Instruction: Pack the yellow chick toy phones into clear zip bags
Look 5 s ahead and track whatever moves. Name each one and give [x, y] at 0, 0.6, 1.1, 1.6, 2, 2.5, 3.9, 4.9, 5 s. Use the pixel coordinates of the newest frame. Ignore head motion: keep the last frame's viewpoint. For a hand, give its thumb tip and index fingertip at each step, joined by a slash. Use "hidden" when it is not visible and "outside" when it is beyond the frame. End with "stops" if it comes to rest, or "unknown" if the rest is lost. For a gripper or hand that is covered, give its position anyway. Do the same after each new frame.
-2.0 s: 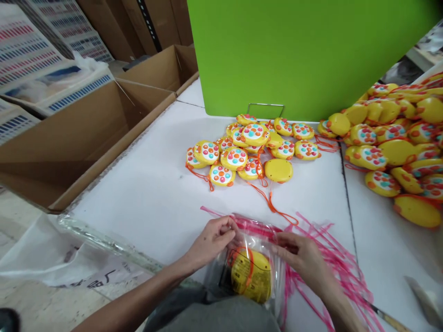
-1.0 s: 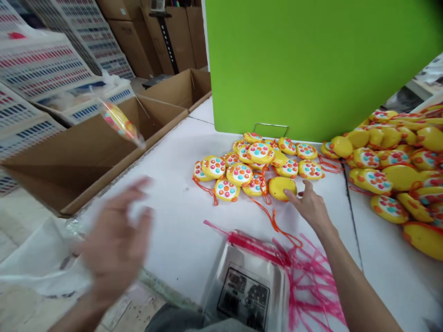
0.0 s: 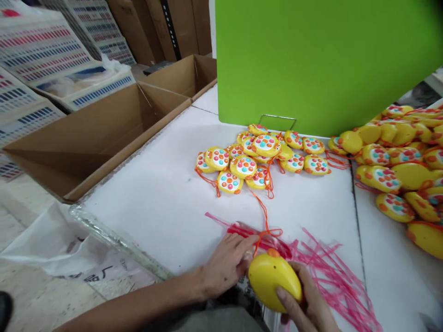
yellow chick toy phone: [274, 281] [262, 250] [264, 265] [247, 294] [249, 293] [251, 286] [78, 92] hidden hidden
clear zip bag: [246, 290] [256, 291] [244, 286] [248, 287] [249, 289] [252, 278] [83, 93] hidden hidden
yellow chick toy phone: [266, 145] [266, 145] [266, 145] [266, 145] [266, 145] [266, 145] [266, 145] [283, 266] [276, 281]
clear zip bag: hidden hidden hidden hidden hidden hidden [246, 268] [251, 285] [248, 290]
left hand: [248, 261]/[258, 242] [253, 271]/[253, 270] [242, 243]/[241, 253] [248, 248]/[250, 250] [246, 253]/[256, 261] [239, 244]/[241, 248] [181, 213]/[185, 202] [241, 257]/[251, 244] [245, 257]/[255, 245]
right hand: [281, 284]/[282, 267] [273, 266]/[274, 240] [279, 275]/[273, 249] [259, 257]/[256, 254] [257, 245]/[254, 249] [367, 290]/[367, 278] [274, 171]/[280, 151] [299, 269]/[297, 254] [294, 281]/[287, 263]

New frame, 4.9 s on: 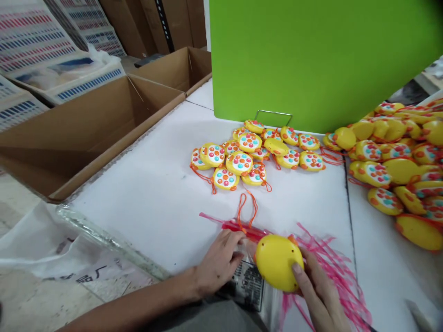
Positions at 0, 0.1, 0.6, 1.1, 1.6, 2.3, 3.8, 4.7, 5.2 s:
yellow chick toy phone: [279, 262] [272, 276] [261, 246] [256, 264] [246, 289] [249, 278] [88, 115] hidden hidden
clear zip bag: [248, 281] [245, 286] [254, 288] [242, 285] [244, 284] [249, 271] [73, 111] hidden hidden
yellow chick toy phone: [239, 163] [239, 163] [239, 163] [239, 163] [239, 163] [239, 163] [239, 163] [264, 214] [275, 250]
clear zip bag: hidden hidden hidden hidden hidden hidden [235, 274] [252, 279] [251, 287]
left hand: [238, 254]/[247, 241] [242, 254]/[252, 242] [248, 271]/[257, 266] [237, 241]/[240, 249] [241, 245]/[247, 247] [232, 238]/[233, 242] [137, 202]/[139, 194] [252, 258]/[256, 250] [246, 263]/[251, 257]
right hand: [294, 265]/[293, 249] [290, 276]/[283, 258] [270, 259]/[271, 234] [270, 264]/[261, 242] [251, 246]/[249, 239] [350, 270]/[354, 277] [274, 201]/[275, 183] [272, 213]/[265, 205] [281, 265]/[285, 237]

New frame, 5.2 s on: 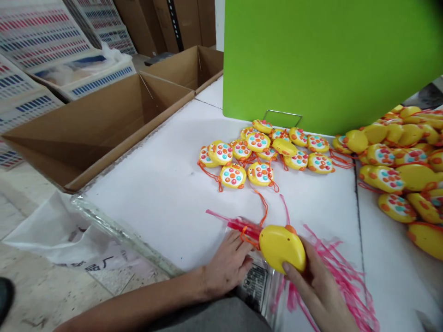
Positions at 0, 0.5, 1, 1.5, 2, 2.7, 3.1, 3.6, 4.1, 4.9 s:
yellow chick toy phone: [282, 249] [284, 241] [269, 253] [259, 286] [249, 289] [250, 285] [253, 278] [252, 275] hidden hidden
clear zip bag: [258, 283] [260, 282] [248, 277] [256, 284] [252, 284] [255, 277] [259, 269] [255, 268] hidden hidden
yellow chick toy phone: [233, 176] [233, 176] [233, 176] [233, 176] [233, 176] [233, 176] [233, 176] [233, 176] [233, 176] [243, 185]
left hand: [252, 260]/[257, 255] [256, 265]/[253, 265] [232, 242]/[239, 244] [247, 235]/[247, 243] [248, 234]/[246, 241] [242, 240]/[248, 247] [240, 237]/[242, 242] [236, 234]/[237, 234] unknown
right hand: [288, 265]/[292, 237] [290, 257]/[289, 237] [280, 268]/[281, 240] [270, 270]/[259, 265] [260, 256]/[247, 249] [295, 242]/[293, 246] [348, 277]/[348, 278] [279, 252]/[279, 258] [295, 245]/[287, 246] [248, 195]/[245, 177]

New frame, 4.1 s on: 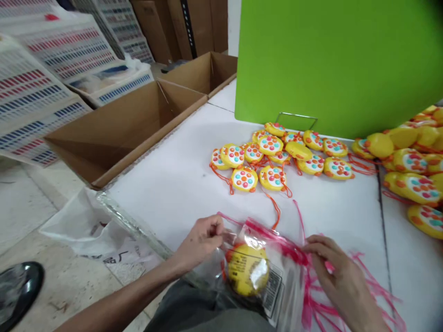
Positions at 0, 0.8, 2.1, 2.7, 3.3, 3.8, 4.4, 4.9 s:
yellow chick toy phone: [244, 179] [255, 187] [289, 252] [273, 268] [259, 294] [266, 288] [265, 283] [267, 284]
clear zip bag: hidden [272, 278] [269, 295] [255, 284] [257, 287] [267, 281] [266, 275] [266, 277]
right hand: [310, 253]/[300, 253] [259, 198]/[256, 179] [298, 274]/[299, 246] [289, 276]/[279, 251] [264, 244]/[257, 242] [323, 253]/[322, 255] [292, 259]/[292, 258] [298, 266]/[291, 272]

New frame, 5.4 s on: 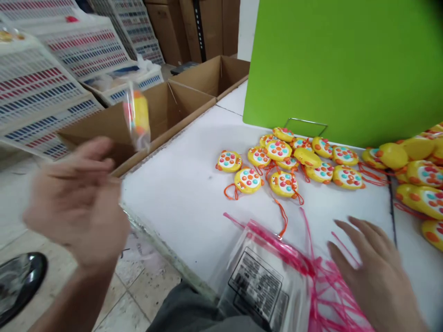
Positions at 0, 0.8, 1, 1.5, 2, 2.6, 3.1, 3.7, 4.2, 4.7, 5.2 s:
yellow chick toy phone: [248, 180] [268, 195] [283, 221] [301, 282] [291, 253] [279, 278] [268, 304] [272, 296] [273, 297] [274, 295] [161, 104]
clear zip bag: [263, 281] [275, 290] [278, 293] [275, 300] [277, 304] [262, 295] [265, 297] [275, 288] [275, 287] [274, 286] [159, 102]
left hand: [152, 184]/[150, 175] [276, 275]/[275, 268] [277, 273]/[274, 269] [260, 266]/[271, 248] [276, 284]/[276, 279] [260, 245]/[260, 251] [262, 253]/[266, 262] [256, 247]/[260, 254] [261, 248]/[261, 252] [253, 250]/[252, 257] [179, 183]/[188, 173]
right hand: [319, 233]/[320, 212] [268, 204]/[267, 201] [289, 225]/[285, 221] [310, 298]/[309, 268] [300, 273]/[300, 248] [299, 287]/[290, 257] [273, 255]/[267, 250] [378, 298]/[381, 304] [298, 274]/[296, 269] [309, 284]/[303, 294] [350, 244]/[351, 227]

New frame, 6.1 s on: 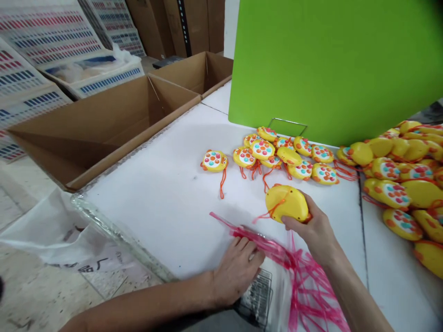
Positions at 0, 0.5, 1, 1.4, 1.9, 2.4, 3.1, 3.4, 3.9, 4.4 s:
yellow chick toy phone: [287, 204] [286, 266] [277, 249] [271, 265] [257, 311] [257, 306] [263, 295] [265, 295] [263, 291] [260, 290]
clear zip bag: [262, 288] [261, 291] [254, 290] [248, 288] [251, 290] [251, 297] [263, 287] [266, 286] [262, 284] [259, 285]
left hand: [260, 268]/[264, 259] [247, 264]/[256, 243] unknown
right hand: [282, 214]/[289, 192] [294, 281]/[291, 251] [287, 267]/[291, 241] [282, 280]/[282, 249] [265, 293]/[262, 299] [260, 259]/[255, 253] [371, 302]/[373, 308] [347, 294]/[341, 287] [288, 272]/[287, 276] [296, 280]/[293, 286]

